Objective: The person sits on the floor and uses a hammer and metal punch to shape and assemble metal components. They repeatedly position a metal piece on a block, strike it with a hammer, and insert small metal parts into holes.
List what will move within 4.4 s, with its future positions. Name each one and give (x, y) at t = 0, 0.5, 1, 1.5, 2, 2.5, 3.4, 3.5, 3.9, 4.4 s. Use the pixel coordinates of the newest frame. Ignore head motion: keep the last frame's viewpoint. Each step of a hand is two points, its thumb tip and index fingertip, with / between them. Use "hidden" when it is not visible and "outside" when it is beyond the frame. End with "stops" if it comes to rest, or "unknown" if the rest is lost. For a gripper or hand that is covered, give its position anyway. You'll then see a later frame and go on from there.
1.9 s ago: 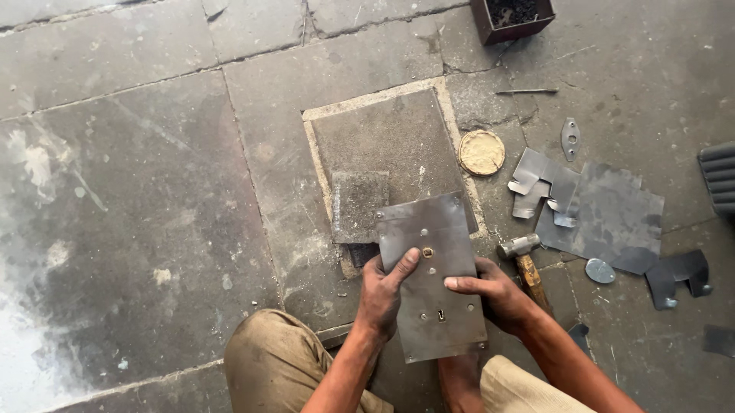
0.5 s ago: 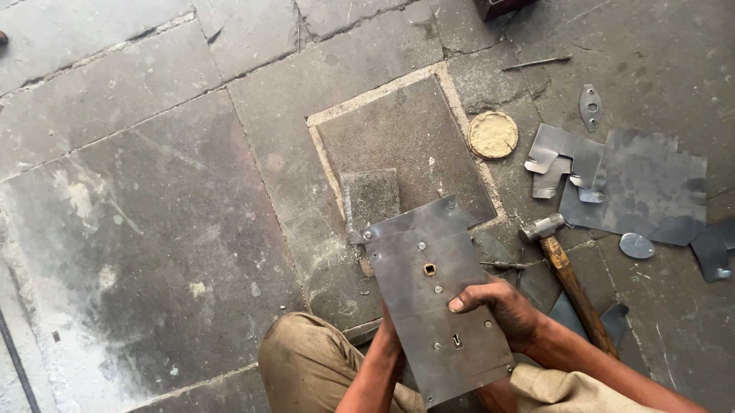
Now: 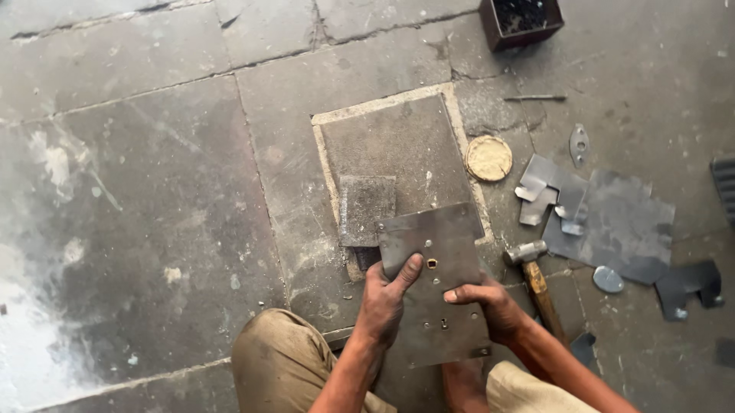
rectangular steel lock plate: (436, 285) (441, 285) (434, 287) (436, 281) (430, 278) (427, 276) (415, 254) stops
left hand: (415, 259)/(427, 259) (391, 258)/(421, 258) (410, 263)/(423, 256) (405, 260)/(422, 257) (404, 254)/(421, 250) (410, 257)/(420, 253) (395, 238)/(402, 230) stops
right hand: (456, 294)/(436, 276) (460, 302)/(434, 287) (456, 302)/(433, 291) (454, 294)/(434, 288) (446, 288)/(430, 286) (442, 285)/(423, 280) (430, 296)/(452, 242) stops

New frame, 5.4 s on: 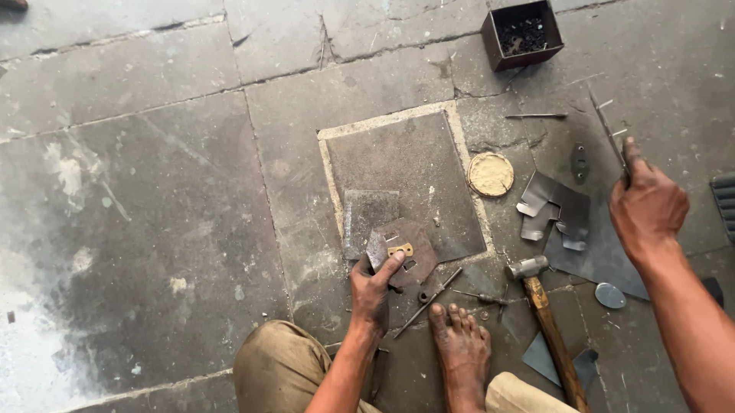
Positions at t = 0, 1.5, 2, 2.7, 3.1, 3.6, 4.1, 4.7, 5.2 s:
rectangular steel lock plate: (610, 135) (589, 166) stops
octagonal slotted metal plate: (402, 252) (420, 260) (418, 254) (410, 255) (405, 251) (392, 247) (386, 246) (391, 244) (403, 244)
small brass piece with holes: (400, 250) (416, 266) (415, 260) (409, 262) (411, 259) (407, 260) (402, 258) (402, 257) (411, 255)
left hand: (399, 256)/(397, 244) (413, 270)/(413, 260) (412, 268)/(410, 258) (407, 270)/(405, 262) (411, 266)/(409, 258) (422, 270)/(424, 259) (417, 266)/(417, 256) stops
right hand: (621, 182)/(629, 142) (517, 202)/(523, 191) (508, 201)/(513, 199) (532, 182)/(539, 183) (517, 195)/(516, 188) (426, 273)/(409, 254) (421, 270)/(408, 254) (415, 266)/(405, 255) (440, 263)/(427, 246)

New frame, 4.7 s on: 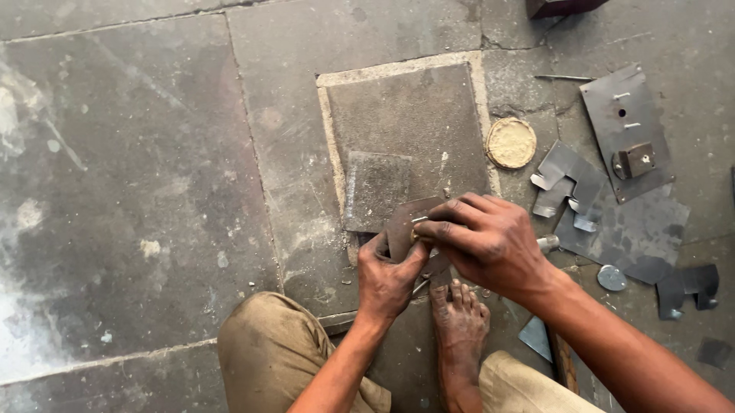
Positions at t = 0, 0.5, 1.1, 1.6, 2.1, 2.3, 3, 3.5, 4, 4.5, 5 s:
octagonal slotted metal plate: (416, 229) (426, 229) (423, 228) (422, 228) (440, 236) (418, 224) (400, 190) (384, 214) stops
small brass piece with holes: (416, 234) (423, 233) (419, 232) (417, 232) (430, 251) (430, 252) (383, 314) stops
wooden-handled hammer: (560, 350) (560, 350) (560, 350) (560, 350) (560, 350) (560, 350) (560, 350) (562, 304) (547, 284) (532, 209) (501, 155)
short steel chisel: hidden hidden hidden hidden hidden hidden (384, 343) (379, 285) (373, 174) (363, 161) (363, 197)
left hand: (427, 242)/(425, 229) (424, 238)/(421, 230) (423, 238)/(422, 230) (419, 237)/(417, 228) (419, 250)/(425, 226) (395, 238)/(403, 226) (370, 278)/(359, 277) (391, 300)/(373, 283) (379, 173)/(373, 157) (372, 173)/(364, 161) (376, 210)/(380, 193)
right hand: (429, 245)/(420, 233) (459, 244)/(448, 225) (450, 240)/(439, 227) (480, 208)/(472, 202) (508, 188)/(494, 189) (466, 216)/(430, 235) (439, 175)/(435, 163) (535, 285)/(580, 271) (533, 307)/(554, 295) (508, 242)/(525, 221) (504, 206)/(517, 178)

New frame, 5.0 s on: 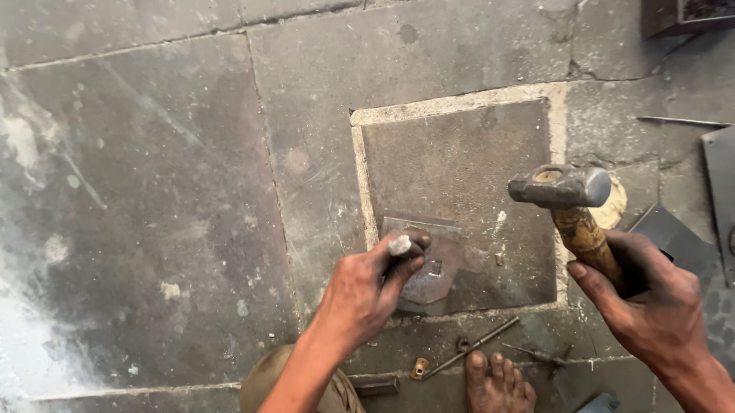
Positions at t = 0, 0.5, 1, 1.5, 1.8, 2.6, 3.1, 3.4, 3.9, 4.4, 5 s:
octagonal slotted metal plate: (430, 271) (430, 271) (430, 271) (430, 271) (430, 271) (430, 271) (410, 261) (490, 294) (400, 268) (398, 255) (399, 253)
wooden-handled hammer: (578, 229) (643, 317) (562, 400) outside outside outside (538, 366) (586, 376) outside (445, 303) (436, 324)
short steel chisel: (402, 251) (419, 240) (414, 254) (388, 252) (392, 246) (376, 244) (362, 295) (355, 321) stops
left hand: (416, 260)/(423, 239) (425, 252)/(418, 234) (419, 259)/(416, 237) (405, 266)/(405, 249) (406, 262)/(400, 247) (394, 263)/(389, 248) (403, 269)/(343, 249) (458, 284)/(456, 264) (374, 266)/(342, 244) (380, 257)/(363, 251) (382, 255)/(364, 254)
right hand: (572, 270)/(592, 237) (604, 299)/(656, 233) (508, 353)/(502, 297) (557, 382)/(599, 329) (614, 398)/(692, 355) (523, 378)/(538, 317) (523, 375)/(542, 346) (554, 385)/(580, 355) (541, 390)/(578, 364) (478, 320)/(472, 278) (478, 341)/(466, 300)

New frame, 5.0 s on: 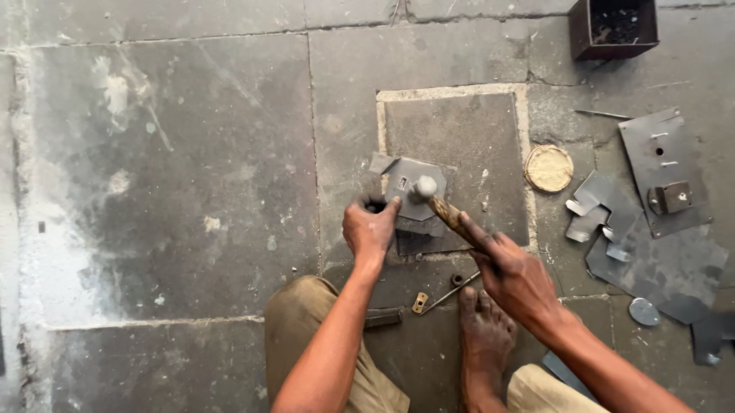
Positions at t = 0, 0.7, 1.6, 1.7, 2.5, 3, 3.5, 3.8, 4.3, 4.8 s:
octagonal slotted metal plate: (413, 188) (414, 180) (416, 189) (400, 180) (423, 207) (470, 242) (546, 245) (570, 237) (502, 215) (448, 211)
wooden-handled hammer: (448, 213) (474, 202) (482, 233) (506, 235) (463, 218) (552, 268) (552, 268) (552, 268) (552, 268) hidden
long thin metal punch: (451, 293) (451, 293) (451, 293) (451, 293) (451, 293) (451, 293) (451, 293) (506, 249) (447, 190) (393, 187)
small dark metal ring: (456, 280) (456, 280) (456, 280) (456, 280) (456, 280) (456, 280) (452, 246) (449, 226) (445, 192) hidden
left hand: (398, 197)/(382, 201) (398, 196)/(379, 205) (397, 196)/(386, 198) (399, 200)/(392, 193) (435, 246)/(417, 174) (465, 234)/(456, 229) (463, 272)/(466, 258) (478, 280)/(473, 256) (433, 183)/(423, 171) (384, 178)/(378, 171)
right hand: (479, 256)/(469, 214) (492, 245)/(495, 206) (495, 274)/(501, 235) (513, 280)/(527, 238) (489, 255)/(479, 219) (551, 288)/(582, 248) (586, 251)/(586, 245) (614, 247)/(624, 231) (543, 216)/(546, 213) (491, 215)/(496, 199)

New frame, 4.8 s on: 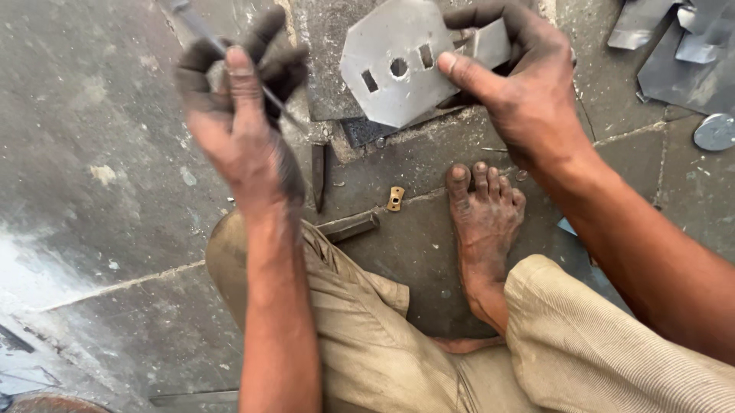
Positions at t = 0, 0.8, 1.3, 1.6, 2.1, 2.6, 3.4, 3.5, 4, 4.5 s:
octagonal slotted metal plate: (400, 64) (404, 71) (398, 77) (398, 77) (398, 77) (398, 77) (353, 93) (354, 93) outside (352, 53)
wooden-handled hammer: hidden hidden (562, 132) hidden hidden (492, 221) (500, 262) stops
long thin metal punch: (235, 63) (318, 27) (330, 23) (365, 26) (368, 72) (365, 90) (208, 112) (206, 113) (260, 89) (263, 73)
left hand: (225, 47)/(220, 33) (375, 57)/(365, 40) (368, 63)/(364, 45) (378, 59)/(374, 36) (367, 90)/(369, 51) (371, 92)/(371, 58) (257, 112)/(263, 109) (251, 105)/(258, 102) (307, 88)/(314, 103) (310, 74)/(320, 60)
right hand: (447, 65)/(457, 27) (477, 75)/(501, 24) (568, 172)/(602, 129) outside unknown

